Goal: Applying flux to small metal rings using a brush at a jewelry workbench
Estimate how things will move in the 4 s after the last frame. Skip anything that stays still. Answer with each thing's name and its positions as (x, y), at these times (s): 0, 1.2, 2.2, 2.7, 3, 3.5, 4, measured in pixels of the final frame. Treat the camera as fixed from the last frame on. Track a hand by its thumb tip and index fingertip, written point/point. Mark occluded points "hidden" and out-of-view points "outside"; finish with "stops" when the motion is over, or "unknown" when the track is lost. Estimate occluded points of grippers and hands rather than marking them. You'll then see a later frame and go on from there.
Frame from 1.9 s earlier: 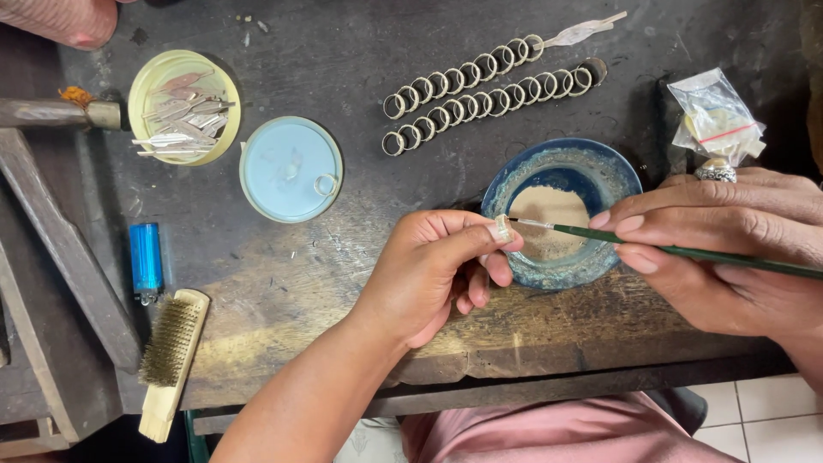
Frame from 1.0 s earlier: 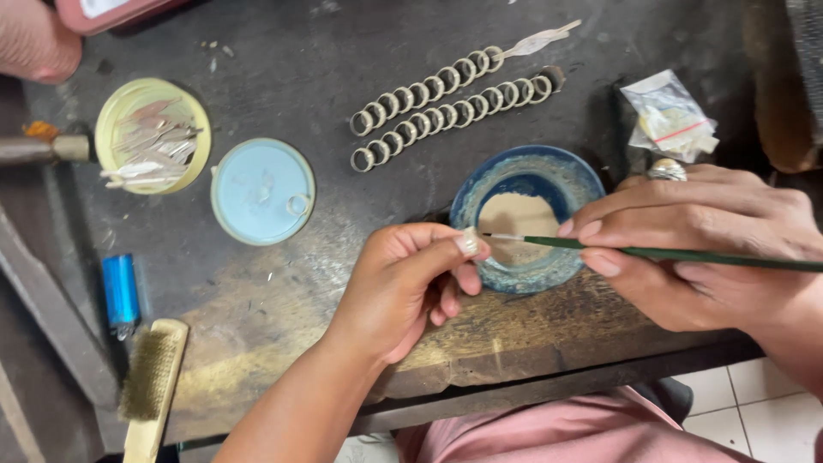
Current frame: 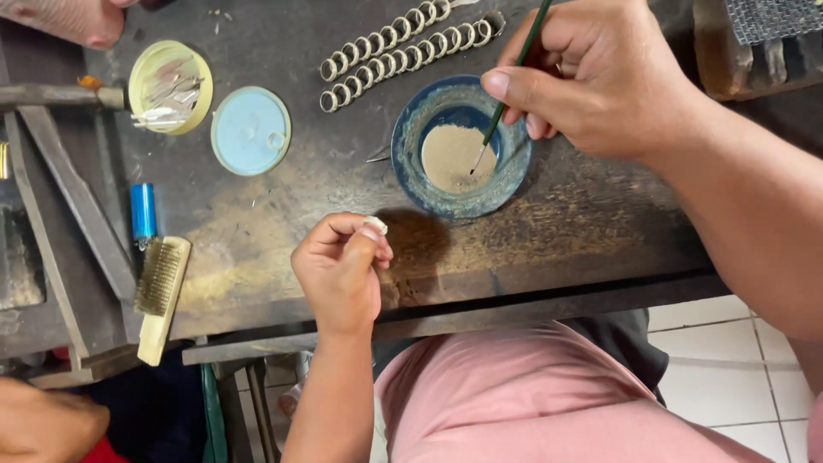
small silver ring: (375, 225) (397, 239) (427, 262) (441, 268) (461, 270) (459, 299) (450, 317)
thin green paintbrush: (517, 71) hidden (498, 237) (509, 223) (525, 217) (511, 271) (485, 315)
left hand: (370, 231)/(375, 233) (398, 249)/(392, 253) (426, 282)/(421, 281) (440, 289)/(429, 279) (455, 290)/(440, 279) (437, 298)/(449, 265) (447, 315)/(449, 279)

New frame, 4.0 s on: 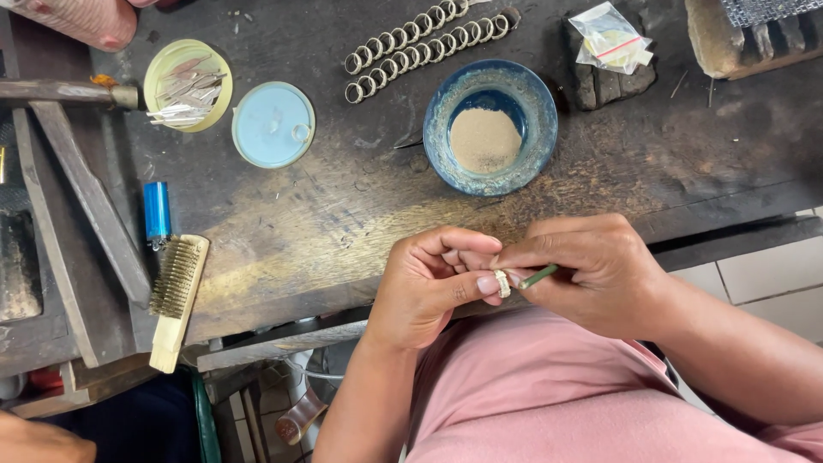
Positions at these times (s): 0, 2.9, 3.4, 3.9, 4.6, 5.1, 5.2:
small silver ring: (502, 283) (406, 65) (404, 66) (412, 70) (415, 79) (423, 92) (422, 90)
thin green paintbrush: (539, 275) hidden hidden (639, 173) (554, 42) (563, 48) (566, 42)
left hand: (497, 283)/(494, 249) (405, 75)/(397, 59) (401, 73)/(396, 61) (408, 79)/(404, 68) (414, 93)/(407, 79) (418, 99)/(413, 88) (418, 97)/(414, 85)

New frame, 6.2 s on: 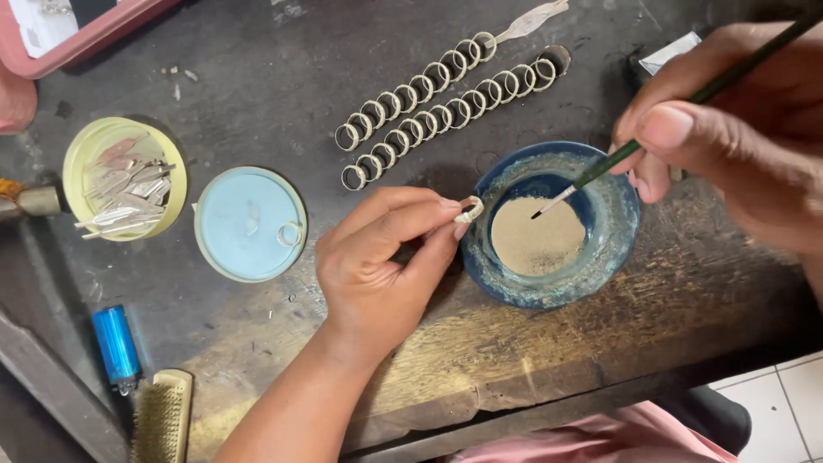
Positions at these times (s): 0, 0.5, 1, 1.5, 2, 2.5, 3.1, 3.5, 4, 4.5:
thin green paintbrush: (688, 107) (675, 96) (671, 98) (660, 103) (645, 117) (666, 120) (668, 174) (660, 197) (654, 204) (661, 202)
right hand: (657, 118)/(627, 128) (602, 117)/(604, 129) (607, 113)/(607, 140) (588, 118)/(598, 136) (582, 131)/(591, 139) (612, 131)/(607, 140) (640, 178)/(623, 189) (606, 207)/(605, 193) (604, 219)/(598, 196) (614, 213)/(603, 194)

